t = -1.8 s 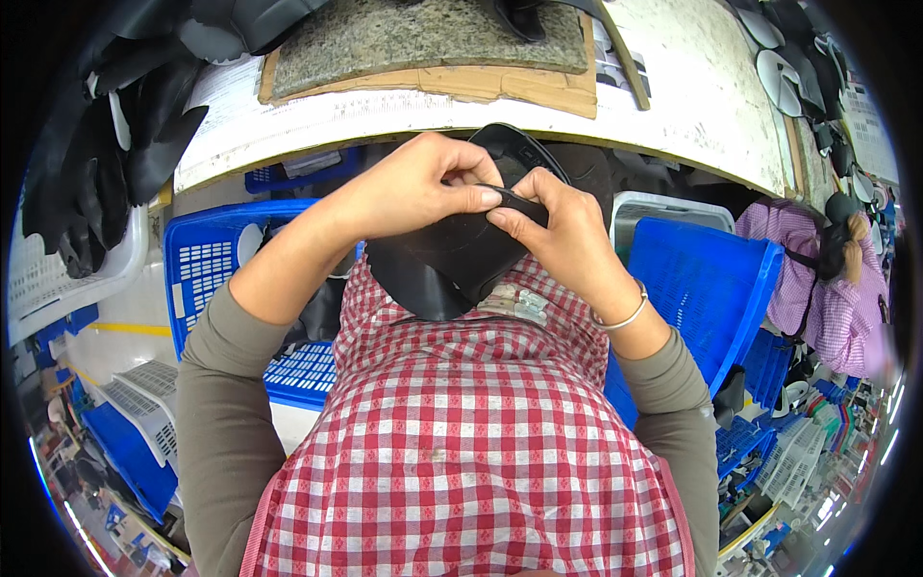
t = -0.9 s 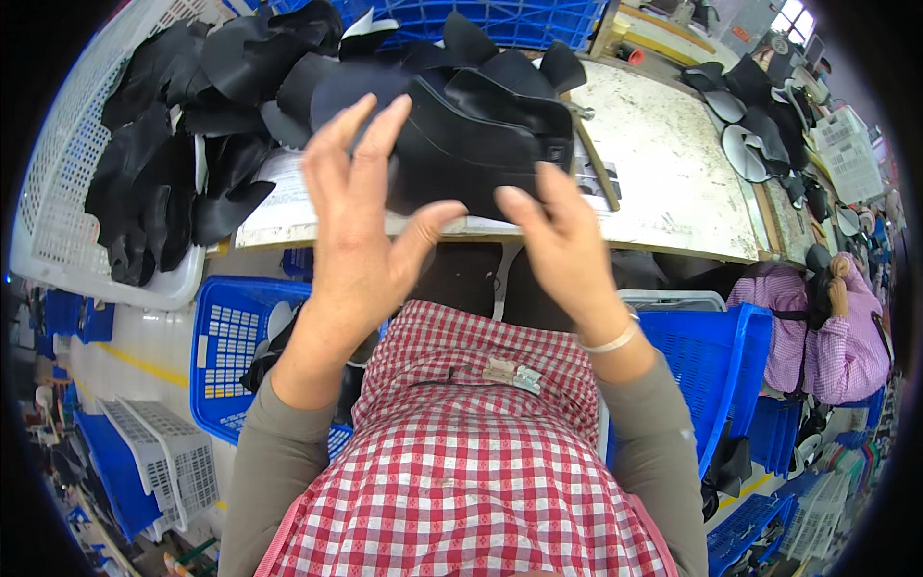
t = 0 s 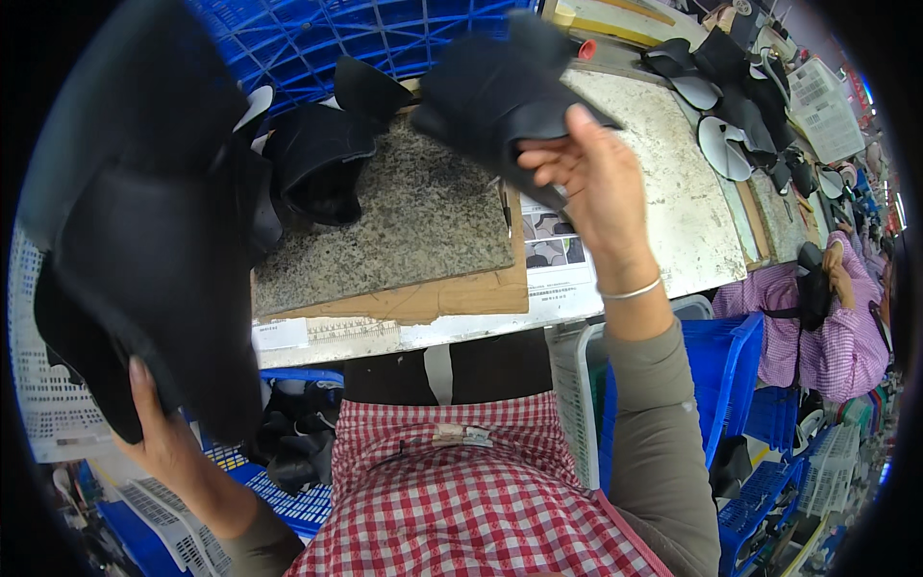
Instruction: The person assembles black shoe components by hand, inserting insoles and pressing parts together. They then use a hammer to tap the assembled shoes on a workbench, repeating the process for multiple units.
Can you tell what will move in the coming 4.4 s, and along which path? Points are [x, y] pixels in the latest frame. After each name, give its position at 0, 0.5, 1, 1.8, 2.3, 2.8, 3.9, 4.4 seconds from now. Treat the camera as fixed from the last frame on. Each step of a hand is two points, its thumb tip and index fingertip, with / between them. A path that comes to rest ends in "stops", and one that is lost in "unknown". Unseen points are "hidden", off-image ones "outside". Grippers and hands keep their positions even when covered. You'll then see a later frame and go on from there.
wooden-handled cobbler's hammer: [535, 191] [536, 180] [591, 233] [466, 213] [497, 215] [614, 216] [483, 211] [490, 226]
black leather shoe upper: [137, 231] [462, 168] [464, 195] [450, 176] [452, 165] [442, 175] [424, 192] [424, 209]
black leather shoe upper: [498, 104] [595, 132] stops
left hand: [136, 367]/[121, 349] [383, 212]/[451, 160] [458, 174]/[467, 156] [458, 130]/[443, 137] [403, 208]/[380, 154] unknown
right hand: [578, 115]/[539, 134] [556, 214]/[558, 181] [621, 273]/[618, 285] [499, 243]/[524, 241] [517, 246]/[536, 247] [623, 280]/[630, 275] [507, 233]/[530, 233] [523, 247]/[545, 247]

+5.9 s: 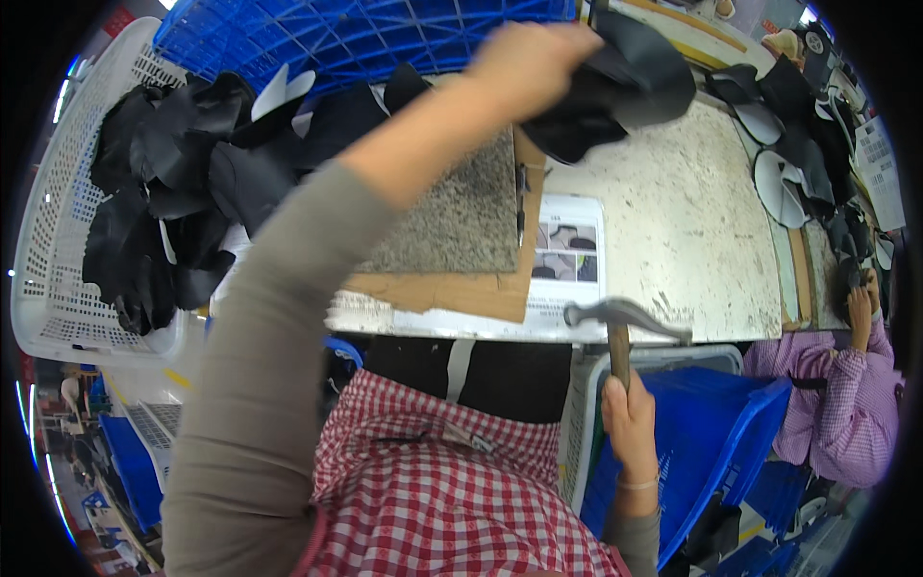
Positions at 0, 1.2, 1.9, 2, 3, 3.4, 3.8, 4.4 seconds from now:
wooden-handled cobbler's hammer: [619, 343] [466, 232] [579, 189] [541, 201] [516, 220] [539, 186] [572, 289] [557, 270]
black leather shoe upper: [606, 89] [442, 193] hidden hidden [445, 220] [433, 239] [360, 324] hidden
left hand: [566, 56]/[598, 44] [412, 174]/[435, 160] unknown
right hand: [608, 377]/[606, 389] [489, 266]/[515, 256] [562, 295]/[575, 298] [548, 286]/[576, 284] [530, 268]/[560, 267] [524, 250]/[554, 261] [563, 357]/[565, 365] [557, 339]/[553, 355]

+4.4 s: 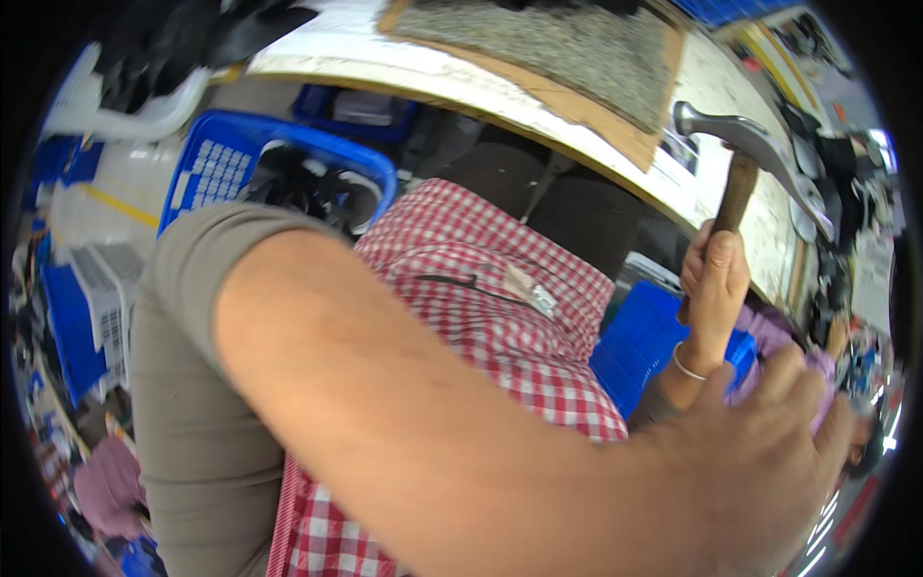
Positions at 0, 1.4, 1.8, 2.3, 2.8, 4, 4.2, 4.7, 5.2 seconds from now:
wooden-handled cobbler's hammer: [741, 176] [666, 37] [603, 45] [633, 55] [779, 82] [646, 72] [654, 70] [723, 145] [706, 166]
black leather shoe upper: hidden [603, 28] [606, 22] [613, 25] outside [563, 49] [559, 49] [278, 210] hidden
left hand: [734, 500]/[768, 442] outside outside outside unknown
right hand: [721, 226]/[697, 238] [656, 86]/[669, 100] [624, 69]/[646, 83] [647, 83]/[660, 104] [760, 144]/[743, 149] [652, 95]/[666, 115] [646, 108]/[651, 124] [717, 189]/[713, 212] [699, 200]/[701, 222]

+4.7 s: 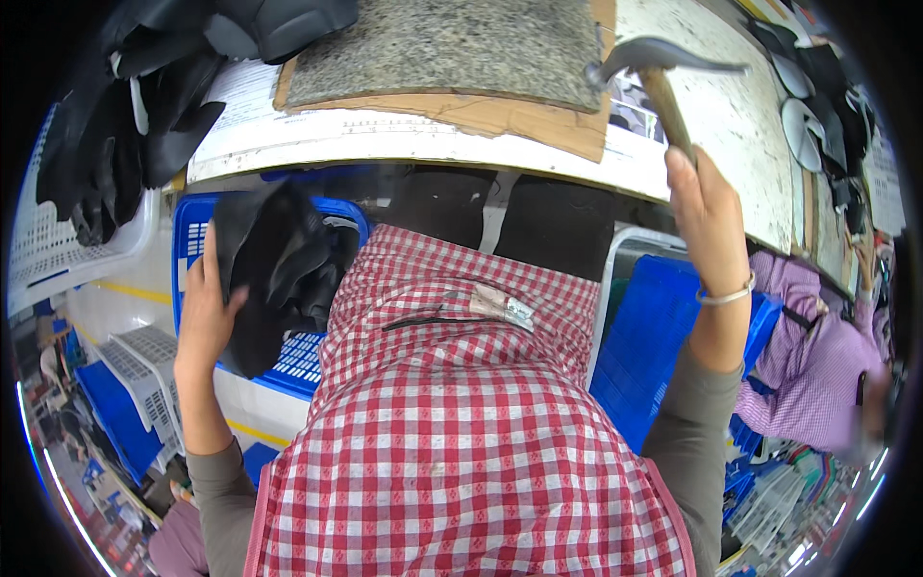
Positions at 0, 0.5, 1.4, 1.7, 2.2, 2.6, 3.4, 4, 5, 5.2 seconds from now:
wooden-handled cobbler's hammer: [662, 95] [658, 122] outside outside [593, 13] [585, 33] [583, 91] [563, 53] [572, 70] [604, 152]
black leather shoe upper: [288, 23] outside outside outside outside outside [517, 16] [499, 19] [482, 16] [355, 183]
left hand: [235, 276]/[216, 211] [305, 23]/outside outside outside outside outside [501, 23]/outside [451, 83]/[463, 7] [446, 103]/[433, 33] [319, 272]/[290, 199]
right hand: [666, 151]/[673, 175] [657, 164]/[668, 186] [544, 38]/[575, 59] [504, 20]/[545, 35] [597, 50]/[621, 70] [589, 67]/[604, 90] [588, 123]/[605, 137] [573, 78]/[601, 92] [585, 100]/[603, 126] [620, 192]/[628, 215]

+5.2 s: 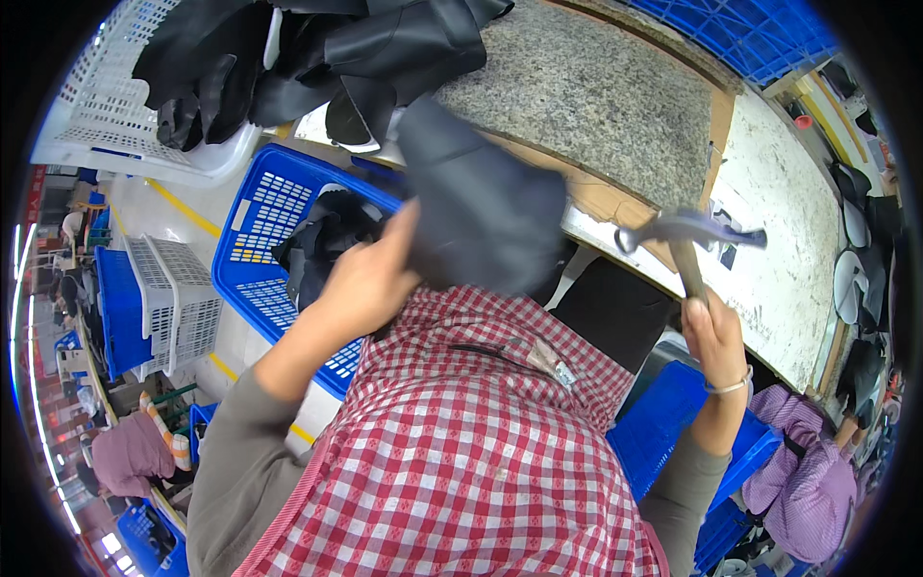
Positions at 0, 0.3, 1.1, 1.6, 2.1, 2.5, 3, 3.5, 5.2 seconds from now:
wooden-handled cobbler's hammer: [685, 260] [644, 238] [619, 241] [650, 205] [664, 133] [634, 161] [671, 173] [663, 157] [655, 222]
black leather shoe upper: [401, 55] [401, 55] [408, 6] [595, 79] [594, 96] [600, 82] [633, 94] [663, 114] hidden
black leather shoe upper: hidden hidden hidden [432, 10] [432, 10] [432, 10] [432, 10] [432, 10] outside
left hand: [404, 274]/[408, 197] [403, 198]/[397, 147] [367, 18]/outside [547, 55]/[586, 22] [571, 108]/[569, 65] [573, 124]/[569, 62] [633, 121]/[670, 54] [617, 86]/[647, 73] outside
right hand: [689, 298]/[686, 320] [646, 283]/[648, 307] [612, 279]/[614, 295] [655, 254]/[664, 259] [670, 177]/[687, 188] [647, 187]/[665, 187] [672, 221]/[686, 233] [668, 200]/[683, 213] [650, 258]/[663, 275]

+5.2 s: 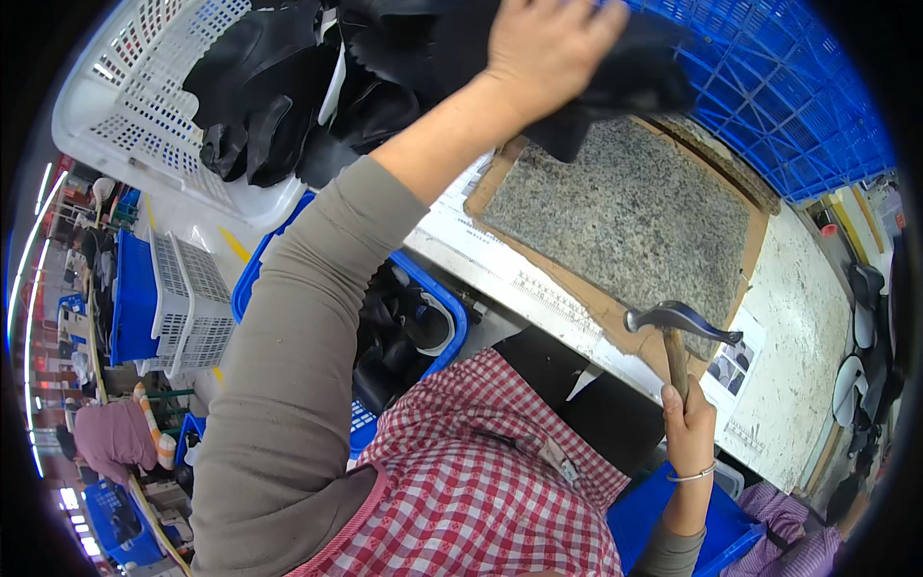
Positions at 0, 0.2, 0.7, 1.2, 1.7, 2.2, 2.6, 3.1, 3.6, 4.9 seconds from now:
wooden-handled cobbler's hammer: [675, 351] [665, 358] [719, 315] [718, 307] [704, 315] [712, 330] [732, 318] [716, 304] [692, 306] [664, 381]
black leather shoe upper: [584, 79] [650, 227] [629, 247] [630, 255] [686, 258] [759, 291] [707, 259] [708, 287] [708, 285] hidden
left hand: [580, 34]/[592, 21] [657, 225]/[707, 208] [630, 244]/[641, 200] [627, 256]/[643, 204] [727, 228]/[769, 224] [716, 275]/[760, 263] [671, 217]/[719, 214] [730, 263]/[730, 250] [716, 255]/[726, 247] outside
right hand: [665, 385]/[673, 398] [655, 392]/[664, 395] [705, 353]/[714, 362] [703, 345]/[711, 352] [697, 362]/[707, 377] [704, 364]/[702, 378] [717, 362]/[718, 368] [708, 344]/[722, 349] [691, 342]/[706, 350] [655, 410]/[662, 419]

